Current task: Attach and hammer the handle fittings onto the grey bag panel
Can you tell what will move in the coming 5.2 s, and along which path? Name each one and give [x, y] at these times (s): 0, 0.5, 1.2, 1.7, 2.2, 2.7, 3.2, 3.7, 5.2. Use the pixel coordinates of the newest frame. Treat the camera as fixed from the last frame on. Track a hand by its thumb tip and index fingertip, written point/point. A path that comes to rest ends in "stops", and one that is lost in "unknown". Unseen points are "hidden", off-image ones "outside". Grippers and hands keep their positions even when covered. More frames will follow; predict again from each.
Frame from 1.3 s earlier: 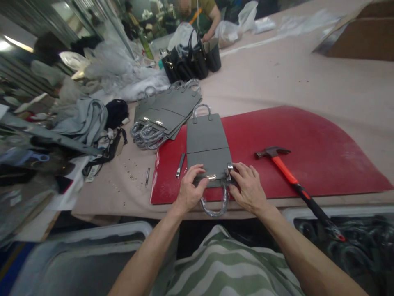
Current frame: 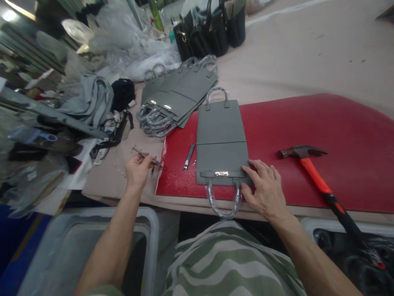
right hand: [244, 182]/[243, 168] [242, 179]/[243, 167] [244, 181]/[243, 167] [245, 182]/[243, 168] [243, 177]/[237, 172] [240, 178]/[236, 177] [247, 180]/[237, 177] [235, 188]/[233, 174] [230, 187]/[228, 175]

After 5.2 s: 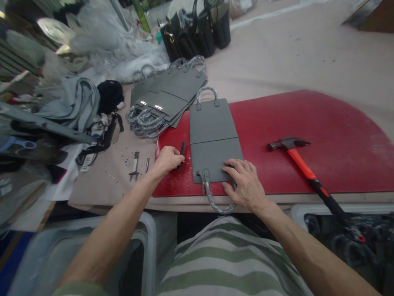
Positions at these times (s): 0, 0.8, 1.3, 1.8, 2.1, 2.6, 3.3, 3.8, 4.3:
grey bag panel with handles: [215, 141] [215, 141] [214, 140] [218, 152] stops
flat dark steel chisel punch: hidden [179, 167] [200, 164] [203, 183] [202, 183] [204, 185] [206, 185] [209, 185] [210, 185]
right hand: [225, 182]/[223, 171] [225, 182]/[223, 170] [226, 181]/[224, 171] [236, 199]/[234, 191] [256, 205]/[255, 203] [241, 206]/[233, 205] [228, 202]/[226, 201] [226, 201]/[225, 201] [226, 199]/[225, 201]

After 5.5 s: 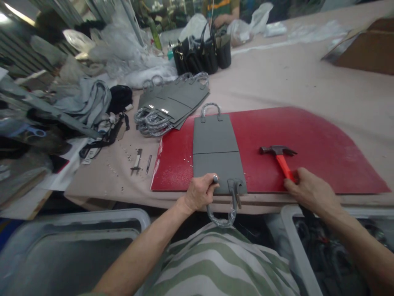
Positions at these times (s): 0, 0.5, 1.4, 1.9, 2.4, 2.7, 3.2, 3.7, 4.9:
claw hammer with orange and black handle: [291, 178] [314, 172] [288, 177] stops
flat dark steel chisel punch: [215, 179] [217, 178] [214, 179] [212, 183] [210, 187] [206, 180] [203, 176] [203, 172] [206, 172]
left hand: [216, 184]/[219, 181] [216, 184]/[218, 182] [216, 184]/[217, 182] [216, 185]/[218, 182] [214, 185]/[216, 182] [212, 182]/[213, 180] [210, 178]/[210, 176] [210, 175]/[209, 173] [213, 176]/[213, 174]
right hand: [285, 178]/[297, 180] [285, 172]/[285, 186] [286, 173]/[287, 183] [225, 192]/[226, 176] [225, 191]/[225, 176] [225, 192]/[227, 178] [255, 192]/[257, 188] [232, 197]/[229, 195] [226, 199]/[221, 205]

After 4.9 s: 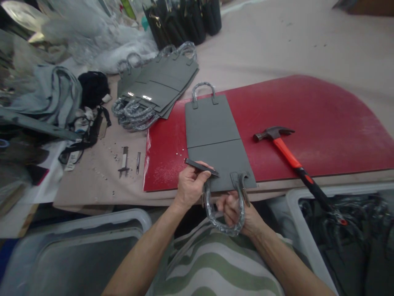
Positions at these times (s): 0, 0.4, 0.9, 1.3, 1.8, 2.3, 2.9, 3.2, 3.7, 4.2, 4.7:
claw hammer with orange and black handle: [296, 165] [296, 165] [296, 165] [296, 165] [296, 165] [296, 165] [293, 163] [295, 169] [384, 190] [310, 166] [283, 157]
flat dark steel chisel punch: [201, 167] [198, 165] [200, 169] [203, 171] [208, 171] [214, 175] [218, 177] [220, 175] [220, 174] [220, 175] [223, 176]
left hand: [210, 171]/[209, 168] [208, 169]/[207, 166] [209, 173]/[209, 169] [210, 175]/[212, 171] [214, 175]/[217, 172] [218, 179]/[220, 175] [219, 179]/[223, 176] stops
right hand: [226, 197]/[221, 201] [218, 184]/[223, 203] [219, 184]/[220, 195] [219, 184]/[219, 196] [218, 185]/[219, 195] [224, 197]/[226, 207] [286, 158]/[289, 155] [285, 163]/[289, 167] [333, 189]/[326, 205] unknown

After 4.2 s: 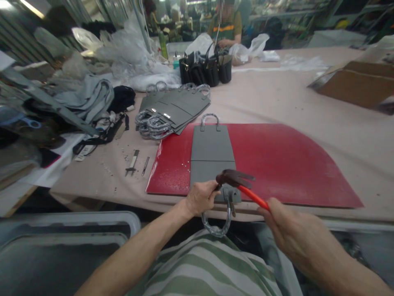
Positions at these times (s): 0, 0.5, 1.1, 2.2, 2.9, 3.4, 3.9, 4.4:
claw hammer with orange and black handle: [285, 188] [269, 181] stops
flat dark steel chisel punch: [218, 186] [220, 187] [197, 169] [139, 158] [139, 163] [139, 166] stops
thin round metal punch: [145, 165] [145, 165] [145, 165] [145, 165] [151, 156] [209, 175] [210, 177] [211, 179]
left hand: [217, 190]/[219, 189] [219, 191]/[220, 189] [202, 173]/[201, 171] [139, 164]/[140, 164] [153, 154]/[151, 156] [210, 175]/[211, 177] [210, 176]/[212, 178] [212, 180]/[214, 182]

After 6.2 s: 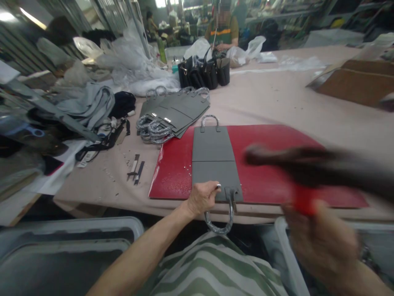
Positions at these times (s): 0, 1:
claw hammer with orange and black handle: [308, 210] [275, 189]
thin round metal punch: [218, 187] [198, 173]
left hand: [218, 190]/[220, 191] [200, 170]/[199, 172]
right hand: [273, 214]/[280, 225] [222, 203]/[223, 184]

